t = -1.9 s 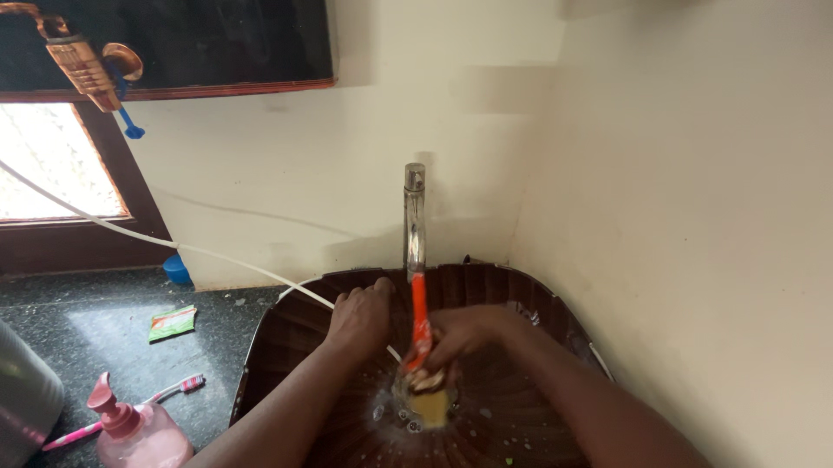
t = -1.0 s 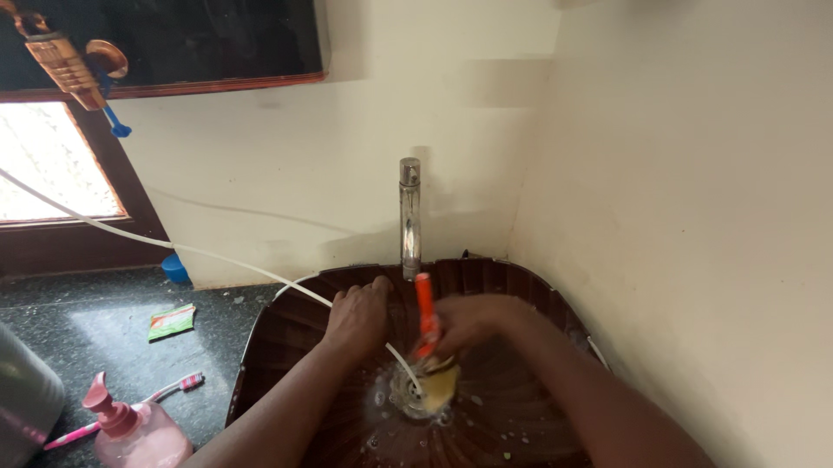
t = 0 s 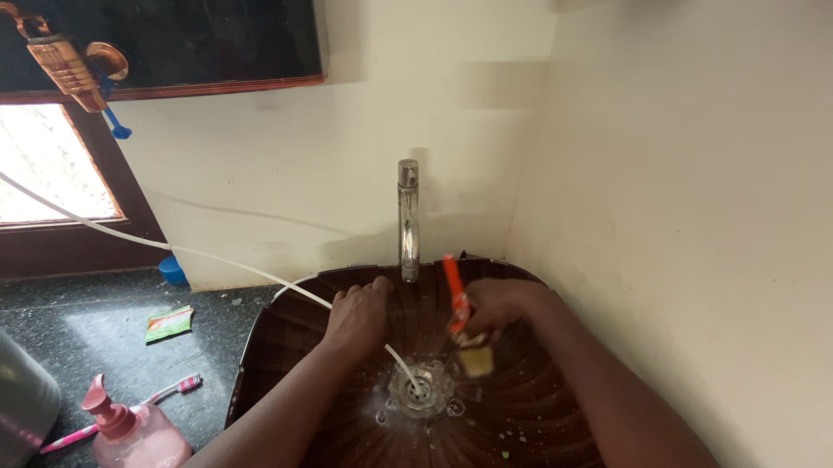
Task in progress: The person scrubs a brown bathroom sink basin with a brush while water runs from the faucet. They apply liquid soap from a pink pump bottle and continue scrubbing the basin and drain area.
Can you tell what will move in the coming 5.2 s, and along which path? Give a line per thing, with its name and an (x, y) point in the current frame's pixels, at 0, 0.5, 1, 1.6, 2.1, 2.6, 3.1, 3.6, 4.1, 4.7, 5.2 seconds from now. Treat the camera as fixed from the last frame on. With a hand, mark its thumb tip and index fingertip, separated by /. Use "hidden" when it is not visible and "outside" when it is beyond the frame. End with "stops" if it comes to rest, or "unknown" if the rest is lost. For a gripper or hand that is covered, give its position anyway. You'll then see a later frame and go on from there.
paintbrush with orange handle: (462, 317) (404, 362) (427, 385) (433, 375) (448, 379) (412, 369) (463, 311) (436, 304) (422, 303) (435, 313) (475, 289)
left hand: (376, 314)/(385, 289) (383, 303)/(380, 288) (371, 296)/(378, 277) (372, 295)/(378, 277) (371, 294)/(379, 276) (373, 293)/(376, 279) (370, 292)/(376, 277) (371, 292)/(377, 277) (395, 305)/(396, 283) stops
right hand: (460, 342)/(454, 334) (400, 367)/(386, 357) (418, 375)/(410, 371) (425, 374)/(416, 373) (435, 375)/(428, 374) (408, 374)/(402, 371) (453, 302)/(456, 295) (429, 285)/(431, 279) (421, 292)/(426, 285) (432, 296)/(437, 290) (477, 282)/(478, 272)

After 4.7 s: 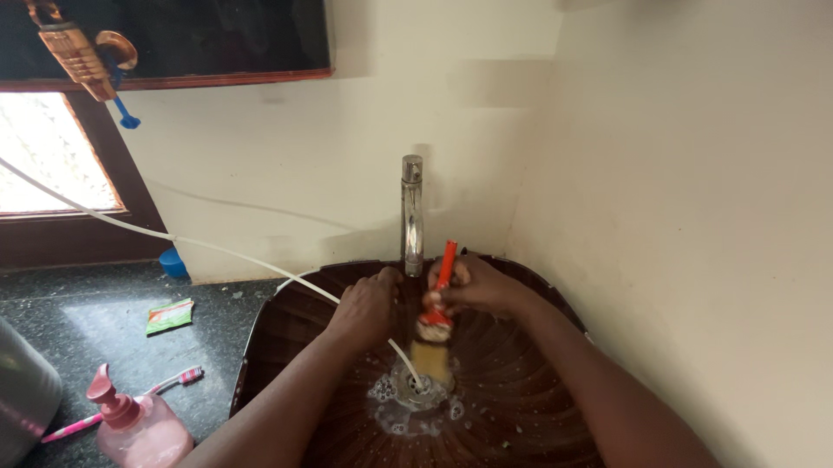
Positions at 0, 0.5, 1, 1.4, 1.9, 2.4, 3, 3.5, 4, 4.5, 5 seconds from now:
paintbrush with orange handle: (437, 309) (477, 286) (474, 279) (435, 282) (443, 286) (415, 311) (366, 310) (331, 343) (332, 388) (323, 403) (324, 390)
left hand: (395, 299)/(395, 279) (395, 296)/(398, 280) (413, 364)/(399, 375) (376, 365)/(375, 340) (369, 345)/(368, 337) (428, 324)/(406, 290) (373, 320)/(368, 297) (340, 341)/(339, 321) (331, 405)/(324, 404) (316, 398)/(313, 406) (319, 385)/(314, 396)
right hand: (434, 293)/(439, 287) (479, 279)/(480, 269) (466, 290)/(467, 284) (429, 292)/(432, 282) (441, 285)/(450, 274) (423, 315)/(411, 295) (441, 303)/(439, 295) (443, 336)/(439, 335) (437, 344)/(434, 340) stops

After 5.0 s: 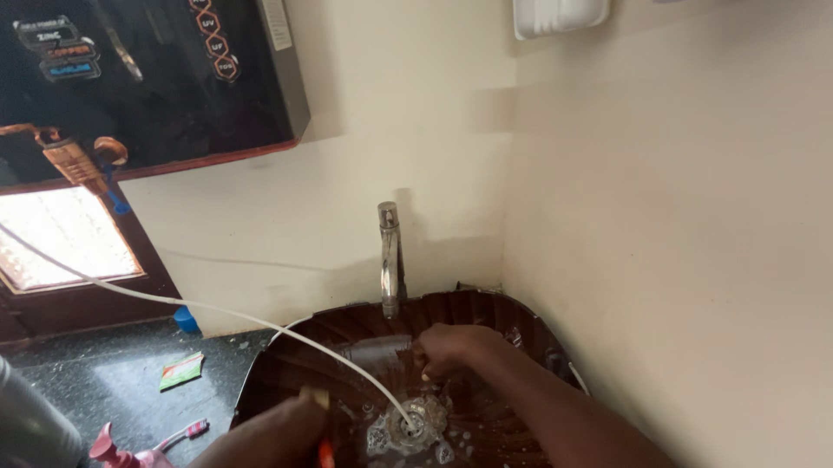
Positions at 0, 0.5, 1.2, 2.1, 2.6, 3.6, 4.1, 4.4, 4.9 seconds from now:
paintbrush with orange handle: (321, 429) (300, 405) (292, 460) outside (396, 467) (266, 455) (408, 456) (296, 458) (386, 444)
left hand: (316, 424)/(312, 435) (305, 407)/(300, 421) (294, 440)/(287, 450) outside outside/(403, 462) (285, 457)/(290, 454) outside (311, 464)/(317, 453) (395, 448)/(399, 433)
right hand: (433, 380)/(425, 368) (434, 381)/(428, 366) (441, 374)/(434, 360) (440, 372)/(433, 357) (440, 364)/(436, 348) (441, 357)/(438, 343) (442, 356)/(439, 342) (442, 354)/(438, 339) (420, 360)/(410, 347)

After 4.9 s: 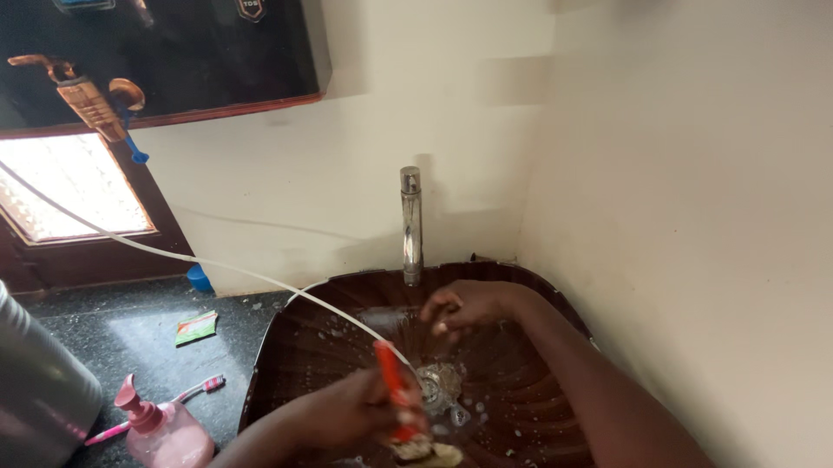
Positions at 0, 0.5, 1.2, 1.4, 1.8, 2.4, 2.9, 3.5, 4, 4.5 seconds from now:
paintbrush with orange handle: (404, 413) (400, 383) (475, 336) (448, 323) (449, 318) (433, 319) (467, 309) (464, 304) (460, 303) (455, 306)
left hand: (413, 417)/(416, 403) (389, 404)/(369, 407) (357, 377)/(360, 369) (370, 380)/(368, 376) (409, 356)/(398, 367) (391, 384)/(386, 388) (399, 383)/(384, 390) (400, 383)/(385, 391) (397, 385)/(391, 384) (398, 401)/(382, 390)
right hand: (437, 333)/(425, 321) (388, 366)/(378, 355) (460, 322)/(462, 316) (454, 312)/(453, 307) (444, 333)/(437, 329) (432, 335)/(425, 329) (462, 317)/(447, 310) (458, 320)/(447, 316) (457, 323)/(442, 316) (455, 324)/(437, 318)

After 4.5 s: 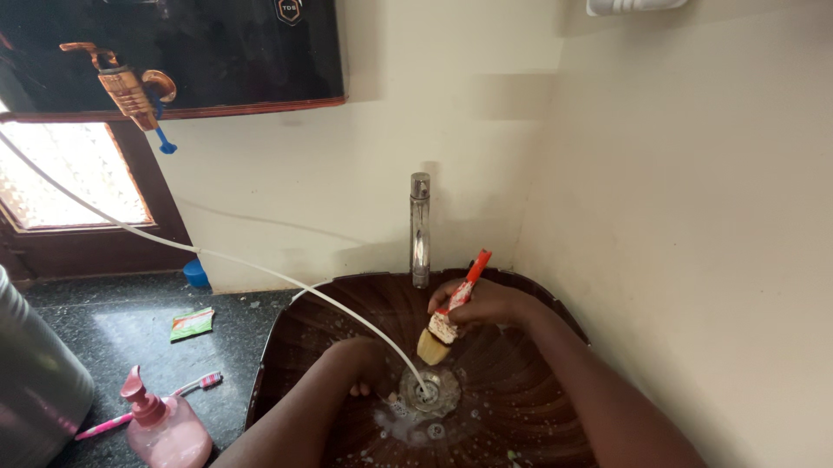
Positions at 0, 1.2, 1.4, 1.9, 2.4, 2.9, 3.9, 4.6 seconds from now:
paintbrush with orange handle: (453, 308) (445, 336) (454, 312) (450, 309) (449, 318) (431, 336) (441, 330) (465, 320)
right hand: (453, 326)/(435, 319) (446, 352)/(424, 348) (451, 330)/(434, 325) (446, 330)/(426, 323) (445, 343)/(426, 334) (436, 358)/(410, 353) (447, 350)/(421, 341) (463, 339)/(443, 331)

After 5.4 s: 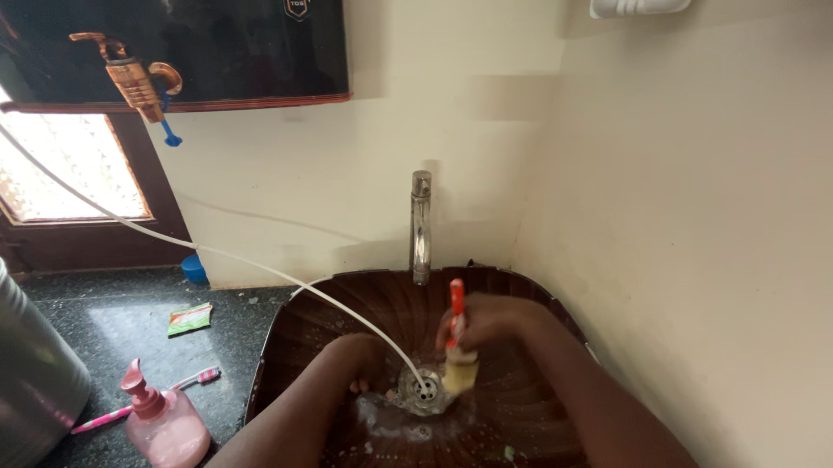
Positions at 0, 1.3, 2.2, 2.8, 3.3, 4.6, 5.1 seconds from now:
paintbrush with orange handle: (457, 338) (424, 366) (475, 299) (506, 284) (524, 318) (568, 364) (523, 311)
left hand: (384, 396)/(371, 388) (380, 379)/(381, 380) (381, 370)/(376, 381) (385, 373)/(384, 381) (390, 373)/(391, 374) (395, 381)/(394, 382) (394, 383)/(396, 382)
right hand: (463, 352)/(439, 348) (428, 382)/(406, 379) (480, 314)/(466, 308) (510, 303)/(497, 292) (524, 321)/(520, 319) (570, 382)/(575, 362) (517, 322)/(517, 309)

